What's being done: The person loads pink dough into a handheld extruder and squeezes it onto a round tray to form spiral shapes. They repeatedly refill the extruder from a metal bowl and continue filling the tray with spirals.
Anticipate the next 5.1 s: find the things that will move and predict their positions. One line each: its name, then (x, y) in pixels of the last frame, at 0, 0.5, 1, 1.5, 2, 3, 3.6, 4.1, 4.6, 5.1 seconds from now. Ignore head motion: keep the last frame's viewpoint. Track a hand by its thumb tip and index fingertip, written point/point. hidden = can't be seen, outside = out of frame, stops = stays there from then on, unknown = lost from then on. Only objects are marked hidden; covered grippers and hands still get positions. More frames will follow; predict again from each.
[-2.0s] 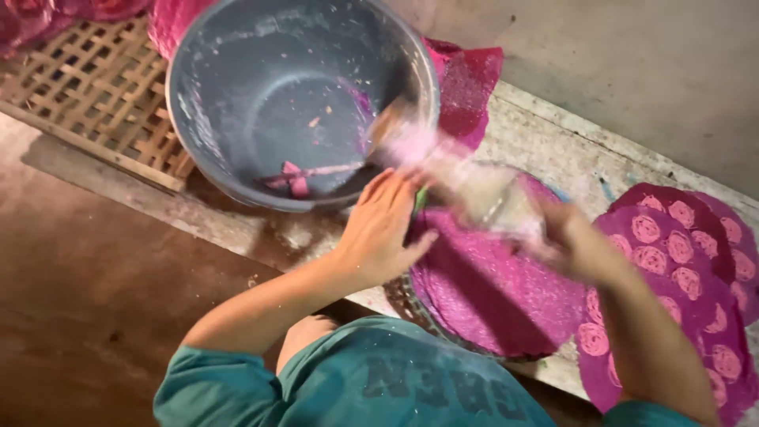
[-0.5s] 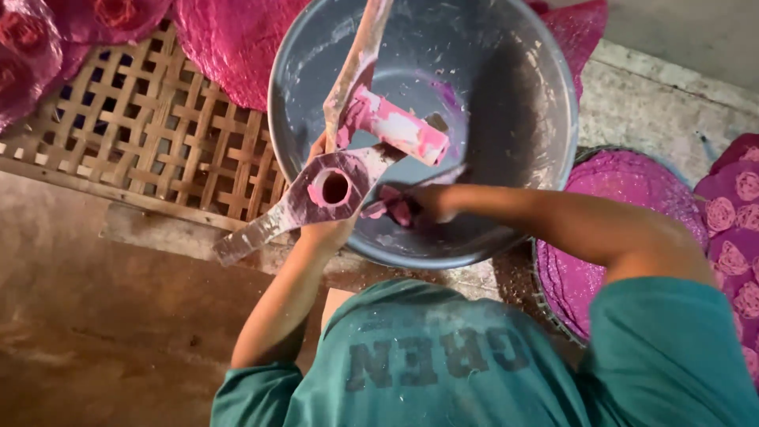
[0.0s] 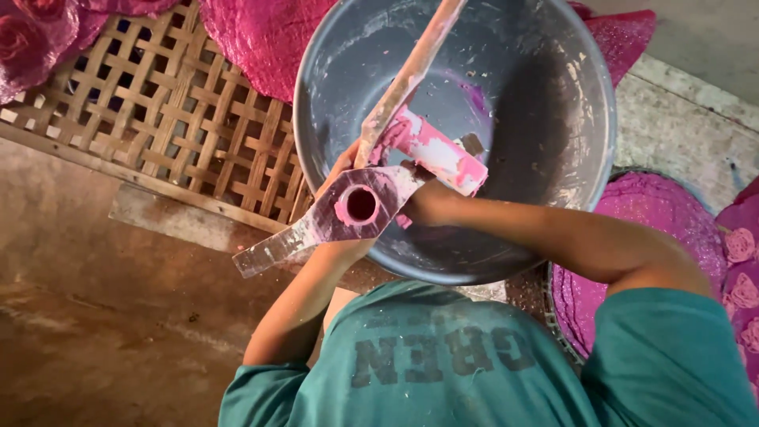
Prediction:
wooden-handled extruder barrel with green nozzle: (359, 206) (370, 185) (373, 177) (339, 157) (345, 156) (389, 194) (380, 183) (330, 141) (339, 94) (519, 247)
wooden-handled white plunger: (397, 125) (391, 102) (405, 100) (352, 77) (359, 76) (465, 146) (452, 126) (353, 54) (337, 12) (663, 213)
long thin spatula: hidden hidden hidden (389, 163) (468, 187) (496, 190) (488, 187) (406, 184) (436, 161) (448, 167)
lump of pink dough: (406, 216) (461, 212) (388, 174) (340, 149) (349, 148) (407, 190) (395, 177) (345, 139) (341, 89) hidden
left hand: (391, 192)/(365, 154) (380, 175)/(363, 152) (388, 192)/(380, 135) (362, 156)/(327, 113) (373, 150)/(325, 99) (419, 216)/(422, 179) (418, 195)/(414, 141) (355, 141)/(332, 101) (348, 107)/(316, 57) (509, 290)/(532, 277)
right hand: (393, 208)/(390, 203) (480, 213)/(473, 180) (421, 216)/(403, 196) (403, 157)/(395, 151) (493, 202)/(473, 189) (431, 231)/(431, 215) (424, 226)/(421, 212) (416, 226)/(400, 190) (454, 200)/(441, 173) (663, 211)/(645, 127)

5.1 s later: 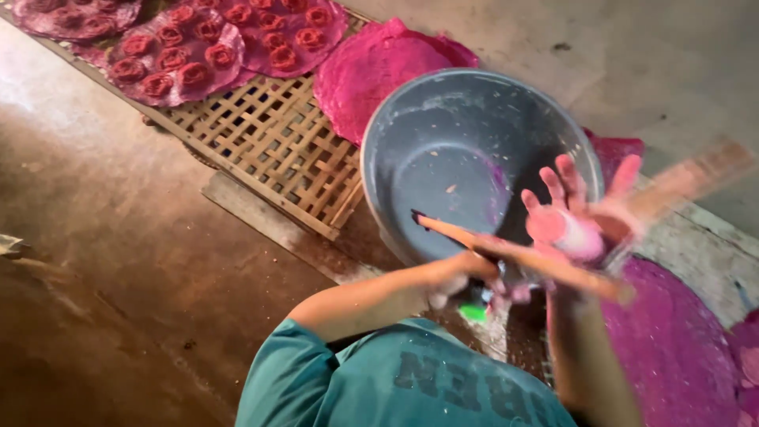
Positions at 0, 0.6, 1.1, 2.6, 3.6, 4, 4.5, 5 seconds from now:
wooden-handled extruder barrel with green nozzle: (504, 255) (632, 393) (672, 395) (703, 387) (665, 370) (690, 383) (656, 345) (668, 341)
wooden-handled white plunger: (599, 228) outside outside (754, 394) (708, 378) (741, 381) (685, 337) (700, 334)
long thin spatula: (468, 232) (491, 250) stops
left hand: (493, 289)/(512, 284) outside/(652, 408) outside (666, 276)/(685, 295) (599, 363)/(597, 353) (643, 284)/(691, 290) (611, 248)/(624, 264) (619, 246)/(635, 263)
right hand: (597, 222)/(584, 173) outside outside outside (754, 425)/outside outside (716, 365)/(687, 391) (734, 360)/(710, 390)

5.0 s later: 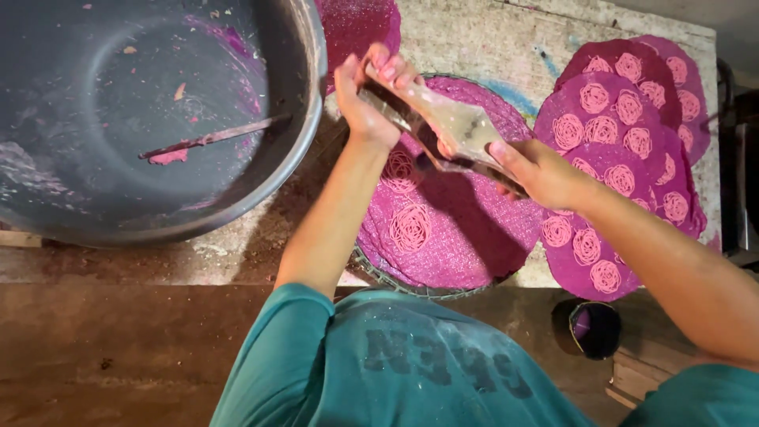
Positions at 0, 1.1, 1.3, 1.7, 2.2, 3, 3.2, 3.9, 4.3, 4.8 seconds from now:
wooden-handled extruder barrel with green nozzle: (436, 152) (435, 120) (445, 121) (440, 115) (434, 113) (458, 99) (455, 108) (442, 94) (265, 254) outside
wooden-handled white plunger: (463, 128) (462, 109) (479, 107) (464, 98) (460, 96) (484, 86) (482, 94) (480, 83) (257, 339) outside
left hand: (351, 53)/(376, 70) (381, 136)/(372, 116) (405, 90)/(403, 66) (396, 10)/(402, 33) (391, 13)/(395, 33) (405, 9)/(423, 22) (411, 48)/(443, 88) (433, 120)/(444, 79) (179, 146)/(197, 111) outside
right hand: (496, 143)/(490, 177) (489, 135)/(480, 151) (513, 130)/(489, 160) (494, 117)/(485, 148) (492, 111)/(488, 141) (509, 108)/(509, 115) (514, 116)/(504, 122) (501, 146)/(505, 125) (307, 334)/(334, 288) (31, 24)/outside

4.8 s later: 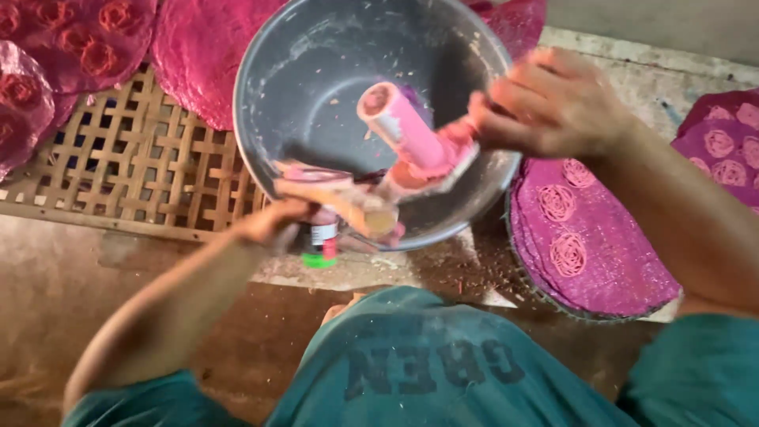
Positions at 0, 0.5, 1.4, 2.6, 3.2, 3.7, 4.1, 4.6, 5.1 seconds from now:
wooden-handled extruder barrel with green nozzle: (330, 204) (275, 190) (293, 161) (336, 155) (320, 147) (323, 127) (355, 151) (304, 155) (310, 133)
wooden-handled white plunger: (421, 154) (302, 102) (314, 79) (366, 94) (349, 69) (338, 51) (398, 92) (331, 77) (325, 56)
long thin spatula: (320, 170) (344, 142) (391, 90) (428, 133) (380, 131) (377, 157) (448, 145) (417, 104) (392, 138)
left hand: (322, 222)/(354, 211) (305, 205)/(296, 174) (324, 180)/(325, 162) (359, 154)/(327, 93) (343, 146)/(313, 88) (337, 134)/(315, 84) (355, 150)/(346, 96) (326, 149)/(304, 108) (328, 138)/(309, 109)
right hand: (483, 108)/(479, 105) (379, 186)/(357, 180) (413, 103)/(391, 78) (440, 142)/(428, 135) (420, 165)/(397, 130) (392, 169)/(381, 147) (409, 161)/(405, 155) (437, 125)/(432, 123) (405, 156)/(383, 129)

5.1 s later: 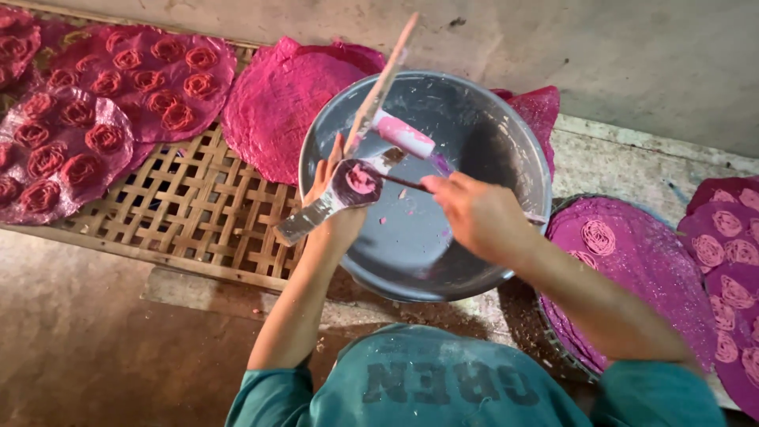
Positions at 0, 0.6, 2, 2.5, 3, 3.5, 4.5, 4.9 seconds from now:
wooden-handled extruder barrel with green nozzle: (357, 183) (326, 206) (370, 202) (332, 226) (325, 231) (332, 222) (345, 231) (356, 247)
wooden-handled white plunger: (377, 121) (391, 169) (412, 159) (385, 175) (394, 198) (394, 191) (391, 143) (411, 181)
long thin spatula: (433, 191) (474, 227) (480, 208) (442, 218) (468, 218) (475, 213) (440, 185) (470, 197)
left hand: (371, 188)/(359, 162) (347, 226)/(345, 188) (375, 209)/(377, 171) (355, 253)/(351, 203) (345, 253)/(352, 220) (349, 234)/(352, 188) (360, 264)/(376, 233) (361, 285)/(371, 275)
right hand: (443, 207)/(426, 183) (502, 215)/(468, 206) (439, 222)/(418, 196) (452, 225)/(444, 205) (479, 229)/(461, 217) (484, 221)/(469, 208) (444, 201)/(433, 171) (480, 203)/(467, 178)

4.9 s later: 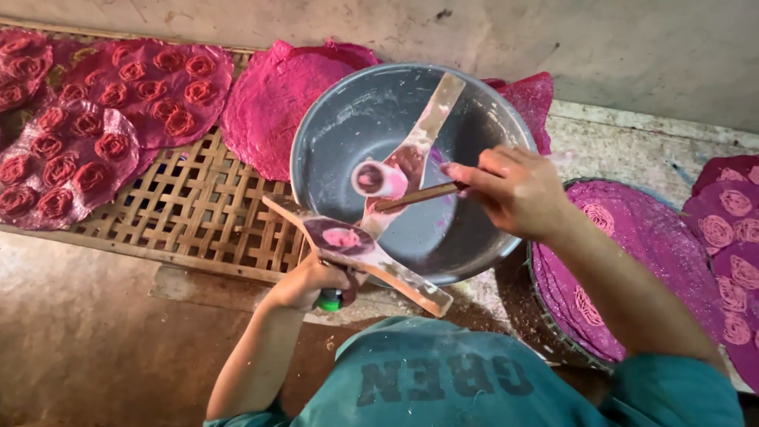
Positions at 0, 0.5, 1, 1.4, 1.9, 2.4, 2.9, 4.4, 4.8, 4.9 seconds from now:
wooden-handled extruder barrel with green nozzle: (340, 243) (342, 254) (330, 243) (349, 247) (349, 214) (253, 201) (300, 268) (612, 249) (633, 264) (628, 280)
wooden-handled white plunger: (391, 176) (410, 199) (368, 169) (376, 173) (367, 143) (247, 133) (299, 194) (657, 188) (692, 214) (722, 242)
long thin spatula: (448, 189) (470, 191) (453, 184) (429, 212) (434, 210) (433, 199) (416, 208) stops
left hand: (347, 280)/(357, 270) (333, 293)/(353, 274) (343, 279)/(354, 241) (361, 279)/(371, 242) (358, 219)/(349, 193) (285, 206)/(274, 183) (329, 271)/(315, 250) (615, 242)/(613, 191) (644, 280)/(636, 240) (647, 319)/(650, 297)
right hand: (457, 194)/(440, 169) (481, 200)/(461, 180) (467, 187)/(446, 162) (430, 225)/(421, 209) (425, 218)/(417, 207) (444, 212)/(428, 190) (383, 223)/(378, 223) (656, 287)/(634, 259) outside outside

